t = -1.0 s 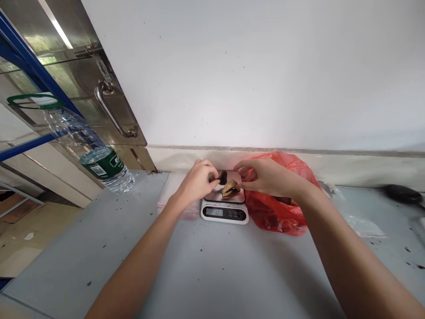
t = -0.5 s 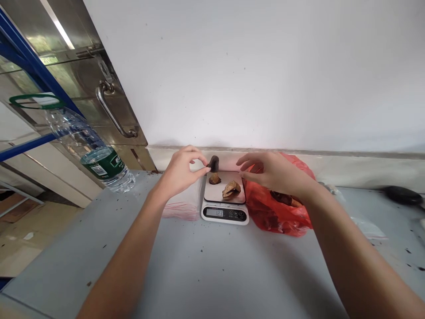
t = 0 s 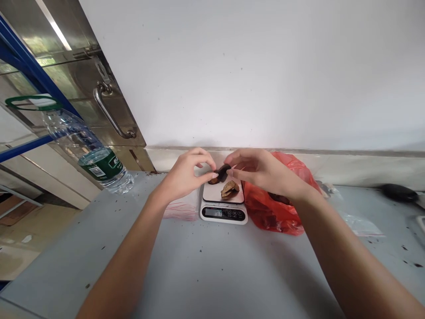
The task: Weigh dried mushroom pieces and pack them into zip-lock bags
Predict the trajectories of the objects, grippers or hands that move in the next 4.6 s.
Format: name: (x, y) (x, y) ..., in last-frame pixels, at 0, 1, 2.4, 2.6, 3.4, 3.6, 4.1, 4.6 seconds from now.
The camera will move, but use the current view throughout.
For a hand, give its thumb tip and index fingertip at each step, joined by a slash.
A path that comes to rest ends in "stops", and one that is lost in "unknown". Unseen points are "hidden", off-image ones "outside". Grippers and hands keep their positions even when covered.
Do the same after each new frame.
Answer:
dark brown dried mushroom piece: (223, 172) (252, 170) (234, 183) (229, 190) stops
bunch of tan dried mushroom pieces: (228, 189) (220, 182) stops
left hand: (216, 174)/(216, 175) (211, 172)/(213, 174) (206, 180)/(204, 187) (206, 181)/(205, 187) (204, 183)/(203, 191) (207, 184)/(205, 191) (209, 183)/(207, 190) (176, 205)/(178, 202)
right hand: (227, 173)/(223, 170) (257, 168)/(253, 167) (240, 177)/(233, 175) (237, 186)/(228, 183) (285, 184)/(289, 185) (282, 191)/(282, 189) (280, 181)/(286, 184) (265, 175)/(271, 182)

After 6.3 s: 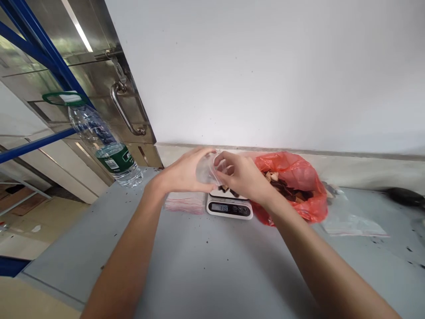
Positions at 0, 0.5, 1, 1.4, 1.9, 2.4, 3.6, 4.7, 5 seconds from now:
dark brown dried mushroom piece: (236, 188) (236, 188) (239, 191) (242, 242) (245, 280) (224, 173) hidden hidden hidden
bunch of tan dried mushroom pieces: (224, 188) (222, 176) (226, 175) (222, 171) (217, 174) hidden (219, 172) (237, 191) (238, 187)
clear zip-lock bag: (207, 169) (198, 172) (209, 182) (213, 178) (200, 178) (204, 178) (211, 176) (238, 176) (237, 167)
left hand: (216, 188)/(217, 153) (203, 185)/(201, 159) (215, 197)/(216, 177) (222, 191)/(218, 172) (210, 191)/(207, 170) (212, 191)/(210, 165) (222, 187)/(220, 162) (238, 159)/(234, 161) (233, 146)/(226, 151)
right hand: (212, 171)/(215, 169) (222, 191)/(222, 179) (231, 187)/(226, 181) (224, 184)/(213, 164) (254, 287)/(227, 247) (220, 183)/(219, 182) (224, 170)/(223, 169) (252, 164)/(264, 160) (242, 172)/(254, 173)

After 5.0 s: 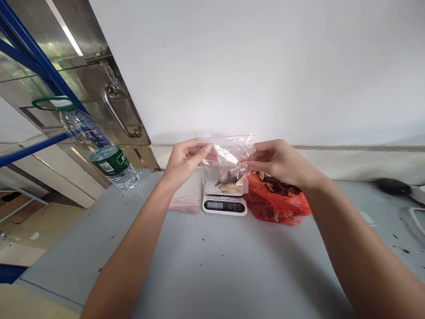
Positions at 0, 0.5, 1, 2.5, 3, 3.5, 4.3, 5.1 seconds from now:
bunch of tan dried mushroom pieces: (229, 184) (230, 185) (221, 179) (221, 194) (225, 193) (229, 198) (225, 193) (287, 158)
clear zip-lock bag: (227, 165) (226, 163) (219, 156) (227, 179) (228, 180) (231, 183) (229, 178) (329, 145)
left hand: (222, 145)/(217, 150) (219, 142)/(214, 145) (206, 132)/(201, 136) (233, 155)/(226, 162) (231, 163)/(232, 166) (232, 165)/(233, 169) (215, 156)/(217, 166) (288, 135)/(295, 134)
right hand: (232, 170)/(245, 170) (236, 169)/(252, 166) (226, 176)/(240, 179) (235, 165)/(246, 171) (236, 167)/(247, 178) (233, 165)/(237, 175) (245, 163)/(252, 172) (330, 148)/(301, 144)

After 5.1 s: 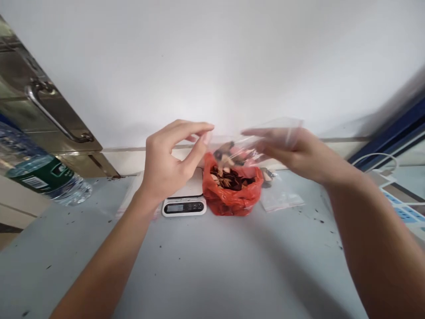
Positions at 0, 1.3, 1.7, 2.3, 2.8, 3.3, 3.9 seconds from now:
clear zip-lock bag: (256, 144) (270, 200) stops
bunch of pale dried mushroom slices: hidden hidden hidden (215, 179) (212, 174) (181, 168) (173, 184)
left hand: (213, 139)/(221, 137) (224, 202)/(221, 207) (212, 196)/(214, 200) (200, 190)/(204, 193) (198, 191)/(201, 197) (174, 181)/(177, 185) (169, 190)/(173, 177)
right hand: (253, 148)/(237, 145) (220, 193)/(217, 179) (223, 193)/(218, 186) (230, 183)/(227, 182) (222, 181)/(221, 179) (195, 178)/(191, 173) (183, 189)/(174, 179)

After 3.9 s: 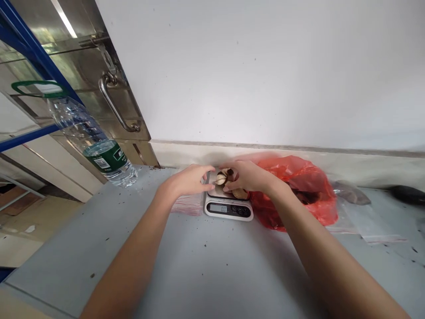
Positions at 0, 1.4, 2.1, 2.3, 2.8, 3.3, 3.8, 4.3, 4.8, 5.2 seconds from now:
clear zip-lock bag: hidden (185, 189) (199, 174) (209, 166) (197, 166) (201, 171) (202, 171) (204, 175) (206, 178) (207, 177)
left hand: (214, 186)/(214, 173) (188, 184)/(188, 185) (202, 163)/(197, 158) (222, 178)/(220, 151) (205, 180)/(201, 149) (207, 183)/(204, 156) (208, 185)/(206, 159) (212, 189)/(208, 162) (213, 192)/(211, 165) (215, 192)/(216, 167)

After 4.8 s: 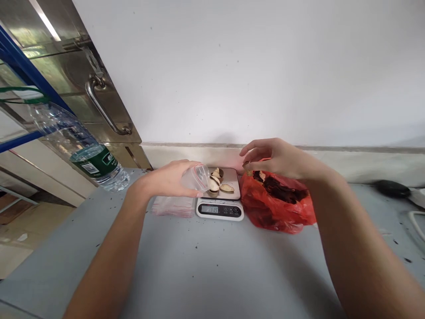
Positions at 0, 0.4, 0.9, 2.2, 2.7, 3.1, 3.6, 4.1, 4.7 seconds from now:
bunch of pale dried mushroom slices: (218, 182) (218, 182) (218, 182) (230, 180) (217, 165) (192, 192) (223, 209) (218, 201) (219, 198)
clear zip-lock bag: (197, 180) (197, 180) (193, 179) (203, 183) (206, 178) (198, 177) (220, 191) (222, 184) (224, 185)
left hand: (203, 194)/(202, 167) (204, 195)/(206, 169) (200, 193)/(201, 171) (208, 200)/(207, 176) (222, 188)/(217, 173) (214, 174)/(213, 158) (221, 180)/(224, 158) (216, 168)/(208, 167) (214, 167)/(210, 172)
right hand: (248, 167)/(240, 162) (253, 171)/(244, 166) (260, 178)/(251, 171) (227, 189)/(220, 178) (208, 174)/(214, 163) (228, 158)/(213, 154) (220, 173)/(236, 176) (248, 171)/(245, 165) (252, 182)/(270, 183)

